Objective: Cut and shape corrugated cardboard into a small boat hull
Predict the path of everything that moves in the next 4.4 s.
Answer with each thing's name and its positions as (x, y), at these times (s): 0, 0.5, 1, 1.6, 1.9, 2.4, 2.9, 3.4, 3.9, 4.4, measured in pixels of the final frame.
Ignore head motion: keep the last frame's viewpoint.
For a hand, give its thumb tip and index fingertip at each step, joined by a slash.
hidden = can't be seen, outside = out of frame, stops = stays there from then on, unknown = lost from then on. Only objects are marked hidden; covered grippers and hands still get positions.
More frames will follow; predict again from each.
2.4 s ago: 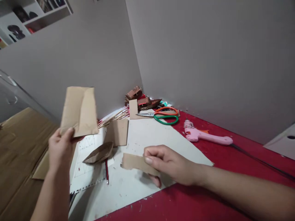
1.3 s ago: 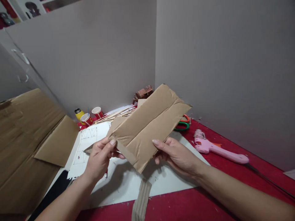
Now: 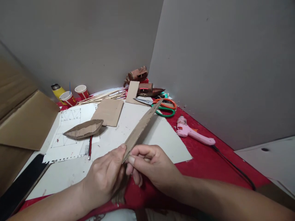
large rectangular cardboard piece: (142, 128) (141, 124) (140, 125) (139, 125) (141, 124) (142, 125) (152, 130) (115, 126) (114, 114) (111, 111)
left hand: (121, 165)/(129, 146) (118, 163)/(128, 145) (118, 163)/(128, 145) (119, 159)/(129, 143) (116, 156)/(125, 143) (117, 158)/(129, 145) (115, 150)/(122, 139) (79, 112)/(79, 113) (71, 114)/(64, 100) (148, 139)/(143, 148)
right hand: (124, 159)/(130, 171) (126, 158)/(129, 162) (124, 157)/(127, 160) (128, 152)/(130, 158) (124, 150)/(128, 152) (125, 151)/(131, 156) (136, 145)/(137, 156) (160, 102)/(153, 100) (137, 126)/(136, 135) (139, 132)/(132, 128)

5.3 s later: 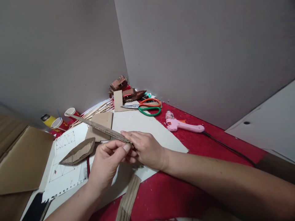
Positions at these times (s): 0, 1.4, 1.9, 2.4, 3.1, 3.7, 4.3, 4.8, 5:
large rectangular cardboard piece: (101, 129) (107, 125) (101, 122) (95, 123) (98, 124) (100, 125) (105, 121) (108, 123) (118, 128)
cardboard boat hull: (79, 152) (79, 152) (79, 152) (79, 152) (79, 152) (79, 152) (79, 152) (73, 157) (66, 159)
left hand: (131, 144)/(132, 152) (112, 131)/(100, 122) (99, 126)/(71, 116) (90, 123)/(92, 115) (92, 125)/(88, 116) (99, 128)/(108, 128) (104, 131)/(112, 126) (111, 131)/(114, 132) (96, 126)/(95, 126)
right hand: (128, 147)/(119, 135) (129, 137)/(121, 133) (128, 128)/(128, 132) (127, 135)/(130, 138) (121, 145)/(124, 149) (124, 140)/(126, 143) (131, 140)/(126, 146) (134, 127)/(133, 138) (132, 131)/(134, 143)

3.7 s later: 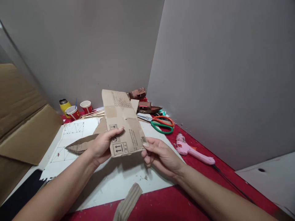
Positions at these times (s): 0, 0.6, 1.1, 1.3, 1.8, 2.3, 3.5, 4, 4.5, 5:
large rectangular cardboard piece: (122, 123) (130, 121) (130, 123) (139, 131) (137, 129) (139, 129) (135, 129) (134, 130) (135, 129) (140, 125)
cardboard boat hull: (81, 145) (81, 145) (86, 143) (76, 143) (79, 139) stops
left hand: (122, 126)/(128, 128) (125, 130)/(131, 127) (128, 132)/(130, 133) (115, 123)/(112, 122) (143, 159)/(150, 153) (143, 159)/(151, 155) (140, 149)/(139, 153) (139, 150)/(138, 154) (137, 150)/(133, 155) (133, 147)/(129, 151)
right hand: (143, 144)/(142, 148) (155, 146)/(146, 150) (157, 134)/(151, 145) (153, 138)/(150, 150) (147, 155)/(153, 165) (147, 156)/(153, 166) (145, 154)/(145, 159) (147, 155)/(144, 157) (140, 156)/(140, 158) (137, 153)/(138, 156)

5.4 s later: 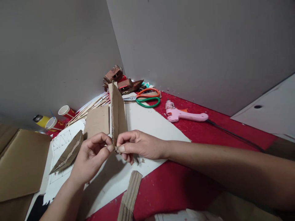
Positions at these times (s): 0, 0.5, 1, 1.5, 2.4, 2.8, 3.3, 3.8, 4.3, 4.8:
large rectangular cardboard piece: (118, 115) (125, 112) (130, 110) (133, 111) (131, 111) (135, 110) (135, 112) (137, 114) (133, 115) (125, 117)
left hand: (113, 145)/(110, 149) (114, 144)/(114, 151) (116, 148)/(120, 146) (113, 147)/(118, 143) (116, 145)/(116, 138) (111, 139)/(113, 135) (115, 144)/(117, 138) (107, 136)/(109, 136) (113, 143)/(115, 138) (102, 134)/(105, 139)
right hand: (118, 150)/(121, 152) (120, 147)/(126, 153) (123, 150)/(125, 155) (121, 148)/(123, 153) (121, 149)/(125, 153) (121, 145)/(125, 148) (116, 138)/(125, 149) (119, 138)/(125, 148) (119, 133)/(127, 139) (122, 134)/(124, 144)

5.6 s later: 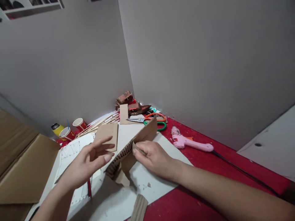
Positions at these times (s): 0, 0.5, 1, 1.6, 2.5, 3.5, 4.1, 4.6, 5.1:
large rectangular cardboard piece: (132, 147) (127, 164) (121, 179) (114, 186) (106, 172) (109, 161) (123, 145) (118, 135) (94, 129)
long curled brown paper strip: (135, 148) (132, 153) (129, 165) (134, 160) hidden (151, 146) stops
torn brown paper scrap: hidden hidden hidden hidden hidden hidden hidden (134, 159) (154, 129)
left hand: (115, 155)/(116, 139) (123, 155)/(131, 156) (122, 163)/(125, 166) (116, 170)/(119, 168) (105, 150)/(106, 151) (98, 146)/(102, 149) (127, 174)/(128, 160) (114, 158)/(112, 148) (94, 148)/(91, 143)
right hand: (135, 149)/(144, 157) (133, 158)/(144, 166) (132, 170)/(145, 173) (136, 162)/(141, 175) unknown

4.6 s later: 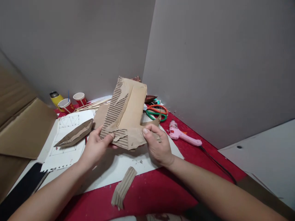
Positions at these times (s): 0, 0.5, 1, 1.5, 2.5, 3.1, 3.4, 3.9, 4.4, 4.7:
large rectangular cardboard piece: (125, 114) (99, 104) (134, 122) (131, 128) (131, 129) (132, 129) (132, 129) (133, 131) (129, 129) (130, 129)
torn brown paper scrap: (137, 138) (161, 115) hidden hidden hidden hidden hidden hidden hidden hidden
left hand: (118, 133)/(116, 125) (97, 122)/(93, 117) (119, 141)/(118, 141) (121, 144)/(121, 147) (119, 142)/(119, 145) (120, 143)/(121, 146) (121, 144)/(122, 147) (121, 142)/(120, 144) (119, 139)/(118, 141) (117, 137)/(116, 139)
right hand: (142, 129)/(143, 137) (169, 108)/(169, 114) (121, 142)/(119, 139) (121, 140)/(121, 141) (122, 139)/(121, 142) (122, 139)/(121, 140) (123, 138)/(122, 141) (125, 142)/(123, 145) (125, 139)/(125, 137) (124, 143)/(126, 142)

